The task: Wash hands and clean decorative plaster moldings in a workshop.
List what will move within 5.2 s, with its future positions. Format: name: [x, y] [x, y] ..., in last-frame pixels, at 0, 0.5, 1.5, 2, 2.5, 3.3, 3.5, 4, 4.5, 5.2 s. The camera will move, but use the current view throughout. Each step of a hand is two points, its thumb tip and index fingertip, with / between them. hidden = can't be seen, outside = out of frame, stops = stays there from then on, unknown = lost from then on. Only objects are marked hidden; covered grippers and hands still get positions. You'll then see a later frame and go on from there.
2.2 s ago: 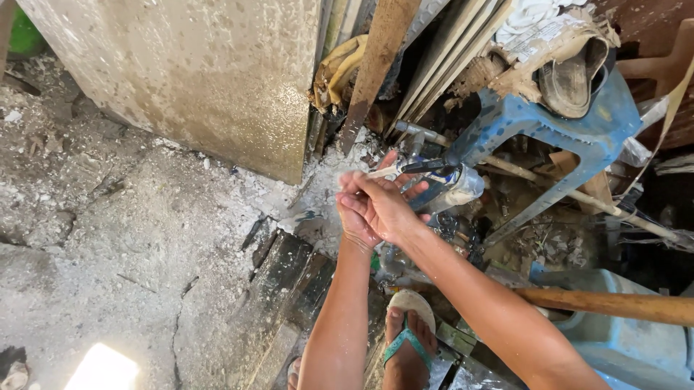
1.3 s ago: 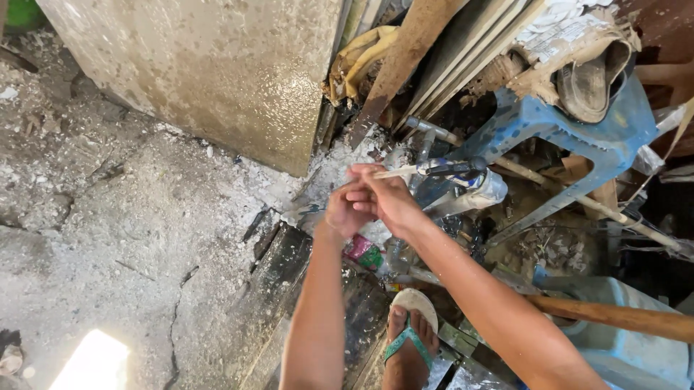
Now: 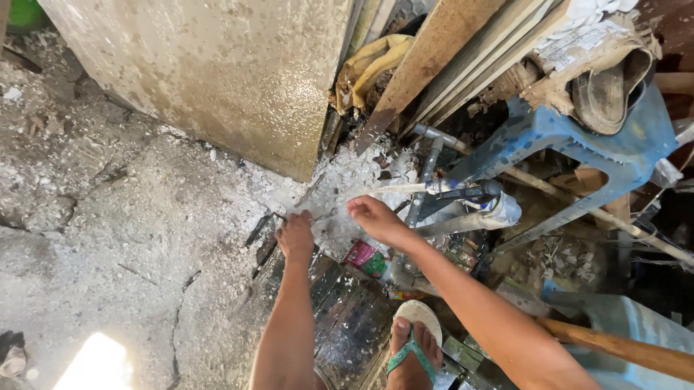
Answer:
blue plastic scraper: [319, 218] [370, 205] [351, 221] [355, 209] [369, 196] [354, 180] [356, 183] [353, 187] [352, 197] [355, 204]
left hand: [303, 226]/[305, 220] [344, 201]/[347, 179] [355, 193]/[352, 200] [355, 185]/[355, 179] [358, 181]/[341, 167] [359, 190]/[367, 194] [355, 187]/[364, 197] [358, 187]/[362, 182] [336, 172]/[356, 178] [341, 175]/[361, 183]
right hand: [353, 212]/[349, 208] [372, 198]/[373, 191] [352, 215]/[348, 217] [361, 210]/[353, 213] [364, 200]/[368, 196] [364, 202]/[359, 200] [362, 203]/[357, 200] [361, 210]/[358, 203] [359, 217]/[354, 211] [356, 224]/[361, 205]

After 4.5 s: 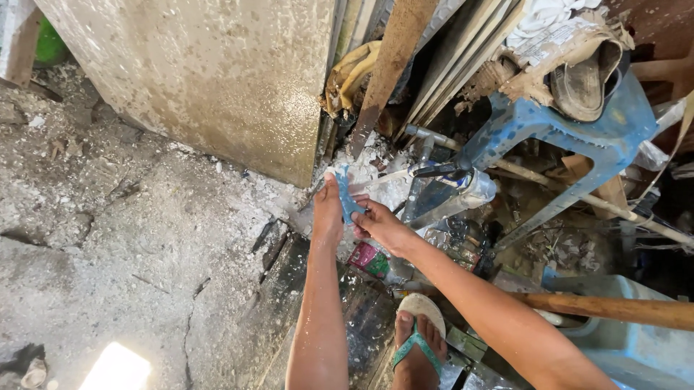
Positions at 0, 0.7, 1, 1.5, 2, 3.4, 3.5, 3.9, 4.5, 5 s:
blue plastic scraper: [347, 197] [349, 204] [353, 198] [360, 210] [351, 193] [362, 213] [361, 207] [358, 186] [349, 193] [368, 207]
left hand: [330, 174]/[350, 180] [335, 176]/[354, 183] [338, 177]/[359, 184] [363, 186]/[359, 195] [326, 175]/[345, 181] [353, 170]/[361, 185] [353, 168]/[358, 178] [371, 188]/[369, 185] [365, 183]/[361, 192] [352, 172]/[370, 198]
right hand: [355, 215]/[349, 211] [351, 222]/[356, 205] [351, 220]/[358, 185] [352, 220]/[354, 215] [355, 213]/[356, 209] [357, 200]/[348, 210] [358, 200]/[347, 207] [370, 200]/[364, 206] [360, 213]/[353, 209] [374, 187]/[361, 198]

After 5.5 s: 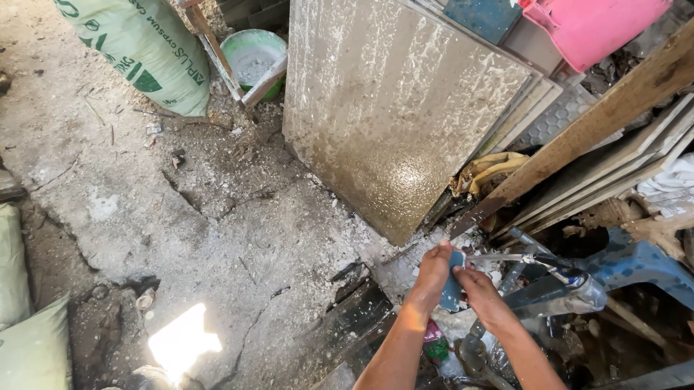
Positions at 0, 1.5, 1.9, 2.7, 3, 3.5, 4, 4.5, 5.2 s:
blue plastic scraper: [453, 281] [461, 258] [461, 260] [455, 286] [474, 259] [465, 252] [463, 254] [459, 260] [466, 256]
left hand: [446, 239]/[460, 254] [452, 234]/[470, 241] [455, 228]/[465, 231] [473, 240]/[470, 253] [445, 232]/[448, 231] [451, 230]/[458, 232] [473, 246]/[460, 221] [464, 231]/[467, 226] [455, 235]/[463, 254]
right hand: [459, 269]/[449, 278] [465, 275]/[470, 272] [462, 276]/[465, 268] [463, 272]/[455, 275] [475, 259]/[475, 261] [472, 262]/[473, 258] [467, 267]/[459, 260] [457, 272]/[450, 270] [469, 268]/[459, 261]

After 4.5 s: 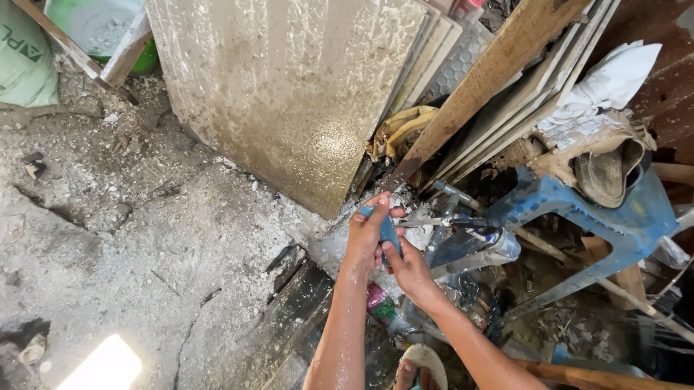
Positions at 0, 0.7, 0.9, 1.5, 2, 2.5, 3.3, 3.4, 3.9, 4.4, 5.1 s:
blue plastic scraper: [386, 231] [394, 224] [399, 222] [391, 233] [396, 233] [409, 216] [412, 193] [408, 203] [399, 213] [401, 234] [410, 220]
left hand: [385, 201]/[389, 194] [380, 204]/[391, 221] [388, 199]/[379, 197] [376, 202]/[392, 210] [380, 203]/[395, 202] [403, 217]/[399, 189] [409, 214]/[404, 187] [404, 209]/[401, 185] [386, 194]/[392, 183] [393, 202]/[384, 181] [409, 218]/[407, 201]
right hand: [386, 243]/[379, 241] [397, 236]/[387, 230] [399, 236]/[390, 236] [392, 246]/[384, 241] [406, 237]/[391, 241] [416, 210]/[401, 210] [421, 194]/[401, 197] [416, 200]/[402, 198] [400, 229]/[392, 222] [400, 205]/[388, 189] [404, 198]/[394, 200]

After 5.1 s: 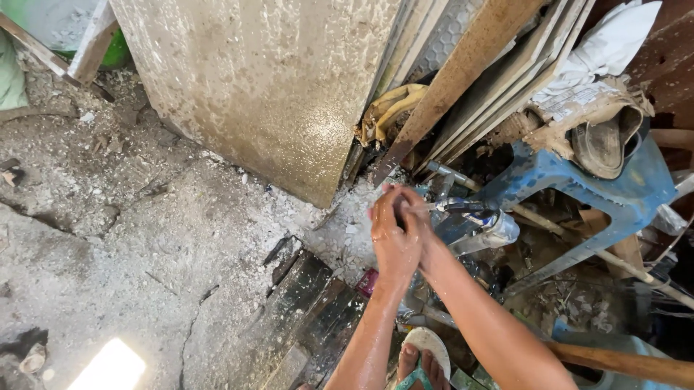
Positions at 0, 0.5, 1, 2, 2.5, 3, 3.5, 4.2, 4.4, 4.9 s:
blue plastic scraper: [403, 211] [408, 200] [413, 198] [406, 208] [404, 193] [353, 247] [363, 237] [376, 225] [344, 241] [187, 241]
left hand: [402, 210]/[399, 192] [403, 206]/[393, 188] [397, 196]/[385, 176] [381, 188]/[391, 190] [400, 197]/[385, 182] [410, 210]/[395, 177] [406, 213]/[400, 208] [485, 261]/[469, 261] [459, 258]/[455, 252] unknown
right hand: [397, 188]/[386, 190] [401, 201]/[380, 208] [402, 180]/[388, 193] [400, 204]/[387, 216] [398, 189]/[393, 180] [364, 226]/[372, 197] [370, 212]/[364, 216] [356, 231]/[370, 241] [325, 248]/[342, 255] [146, 185]/[144, 250]

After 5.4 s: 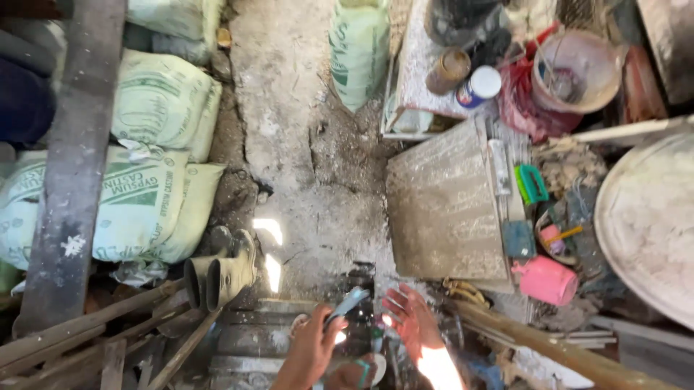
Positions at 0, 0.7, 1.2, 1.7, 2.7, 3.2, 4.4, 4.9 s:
blue plastic scraper: [347, 304] [248, 186] [277, 2] outside outside outside outside outside
left hand: [338, 327]/[335, 319] [261, 183]/[253, 180] [275, 2]/[276, 1] unknown
right hand: [414, 296]/[401, 285] [418, 166]/[413, 160] [361, 20]/[357, 20] outside outside outside outside outside

